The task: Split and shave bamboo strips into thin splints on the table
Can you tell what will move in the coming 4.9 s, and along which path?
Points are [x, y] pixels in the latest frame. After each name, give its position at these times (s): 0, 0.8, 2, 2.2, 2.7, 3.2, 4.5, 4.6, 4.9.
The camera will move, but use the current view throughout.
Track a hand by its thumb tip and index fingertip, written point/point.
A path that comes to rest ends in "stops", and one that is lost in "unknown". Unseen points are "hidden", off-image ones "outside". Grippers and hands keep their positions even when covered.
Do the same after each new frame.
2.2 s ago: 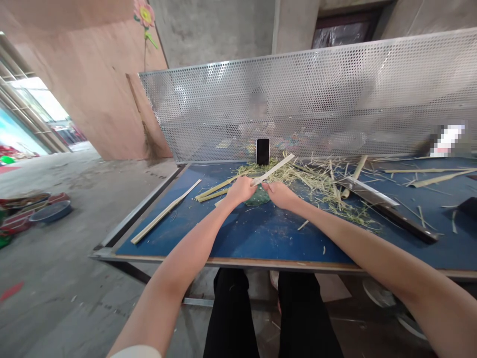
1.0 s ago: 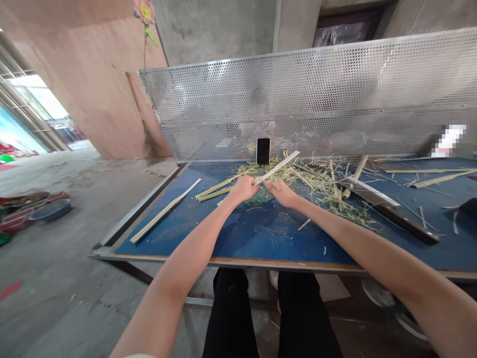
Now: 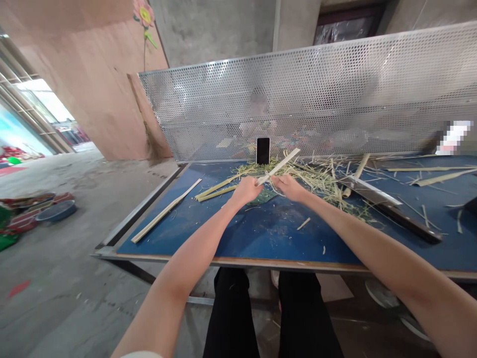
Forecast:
small shaving knife: [271, 178] [264, 180] [286, 165] stops
left hand: [261, 187]/[254, 190] [257, 186]/[252, 189] [261, 195]/[260, 205] [260, 195]/[261, 205] [259, 199]/[262, 201] stops
right hand: [271, 175]/[281, 188] [266, 181]/[270, 185] [285, 168]/[287, 179] [285, 169]/[289, 181] stops

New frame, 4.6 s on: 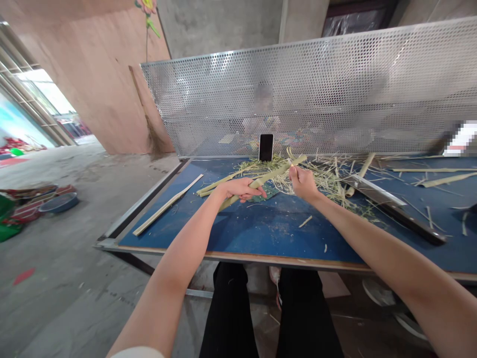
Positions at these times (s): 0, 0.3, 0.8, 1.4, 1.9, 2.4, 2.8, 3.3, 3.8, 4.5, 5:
small shaving knife: [291, 164] [290, 164] [290, 164] [289, 164] [288, 165] [283, 167] [268, 181] [266, 180] [268, 176] [269, 178] [287, 173]
left hand: [263, 195]/[266, 199] [263, 195]/[267, 198] [263, 195]/[267, 198] [263, 195]/[267, 198] [263, 196]/[268, 198] [261, 191]/[263, 194] [262, 186]/[257, 190] [259, 185]/[257, 187] [258, 183]/[257, 182] [259, 182]/[255, 183] [260, 185]/[256, 188]
right hand: [290, 167]/[291, 180] [290, 168]/[292, 180] [289, 168]/[292, 181] [289, 168]/[291, 181] [287, 169]/[290, 181] [283, 169]/[285, 182] [265, 179]/[273, 193] [266, 180]/[272, 195] [272, 176]/[276, 187] [269, 180]/[273, 193] [283, 172]/[285, 182]

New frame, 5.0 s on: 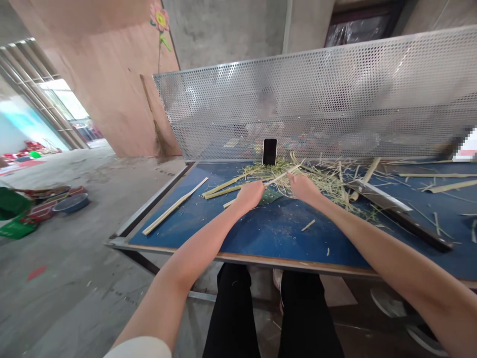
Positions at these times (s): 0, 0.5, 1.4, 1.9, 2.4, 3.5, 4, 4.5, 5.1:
wide pale bamboo strip: [265, 185] [263, 180] [256, 180] [258, 181] [261, 180] [254, 180] [258, 181] [255, 181] [255, 184]
small shaving knife: [290, 176] [322, 167] [303, 164] [290, 171] [277, 178] [303, 164] [274, 176] [309, 169] [268, 180]
left hand: [263, 188]/[259, 190] [261, 184]/[256, 188] [261, 185]/[249, 188] [264, 185]/[253, 188] [263, 184]/[260, 185] [259, 183]/[253, 190] [262, 184]/[255, 190] [258, 185]/[252, 191] [260, 188]/[252, 195]
right hand: [285, 175]/[288, 185] [324, 162]/[322, 173] [302, 164]/[302, 179] [288, 171]/[292, 184] [276, 180]/[278, 191] [306, 164]/[305, 176] [275, 178]/[277, 187] [310, 167]/[311, 178] [271, 184]/[273, 192]

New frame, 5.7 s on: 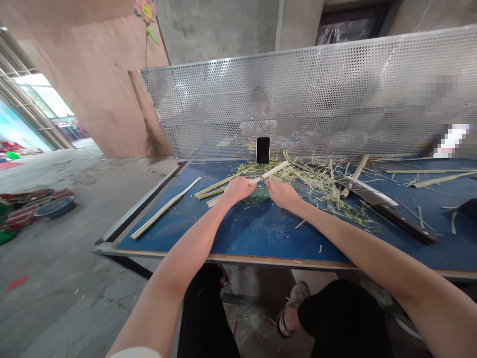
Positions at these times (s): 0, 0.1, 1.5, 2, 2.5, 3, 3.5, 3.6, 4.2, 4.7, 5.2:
small shaving knife: [263, 179] [263, 179] [274, 173] [266, 179] [271, 175] [279, 169] [278, 172] [270, 174] [276, 171] [278, 172] [271, 174]
right hand: [265, 183]/[268, 190] [267, 182]/[269, 188] [274, 177]/[275, 186] [268, 182]/[269, 189] [273, 178]/[275, 186] [280, 174]/[281, 181] [278, 175]/[279, 183] [272, 179]/[274, 186] [278, 175]/[279, 182] [279, 175]/[280, 184] [274, 177]/[276, 187]

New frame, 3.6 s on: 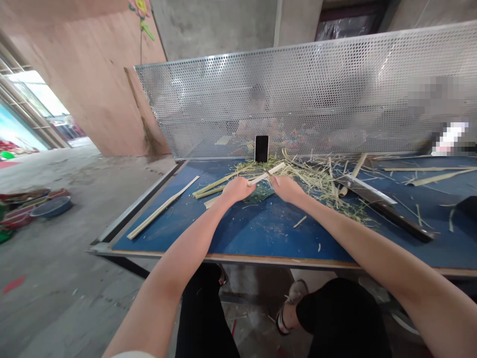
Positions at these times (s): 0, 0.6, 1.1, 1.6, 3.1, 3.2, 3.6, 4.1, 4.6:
small shaving knife: [268, 173] [274, 170] [277, 171] [269, 173] [294, 168] [298, 166] [281, 168] [268, 175] [284, 170]
right hand: [270, 178]/[273, 185] [277, 173]/[278, 181] [278, 173]/[279, 182] [272, 176]/[275, 186] [295, 170]/[297, 178] [302, 165]/[303, 176] [280, 169]/[281, 181] [270, 177]/[272, 187] [285, 170]/[285, 180]

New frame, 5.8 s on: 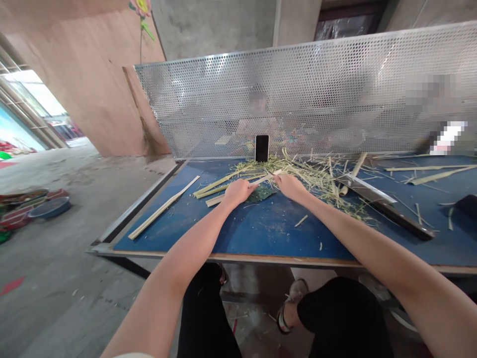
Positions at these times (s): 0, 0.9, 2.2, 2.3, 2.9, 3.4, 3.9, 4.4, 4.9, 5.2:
small shaving knife: [273, 175] [267, 178] [273, 176] [280, 175] [276, 175] [267, 179] [286, 173] [287, 171] [267, 178] [258, 181]
right hand: [275, 177]/[277, 184] [271, 183]/[268, 180] [277, 185]/[272, 177] [285, 182]/[280, 174] [280, 183]/[276, 177] [274, 184]/[267, 180] [288, 181]/[284, 174] [289, 176]/[286, 173] [271, 181]/[266, 178] [265, 187]/[259, 181]

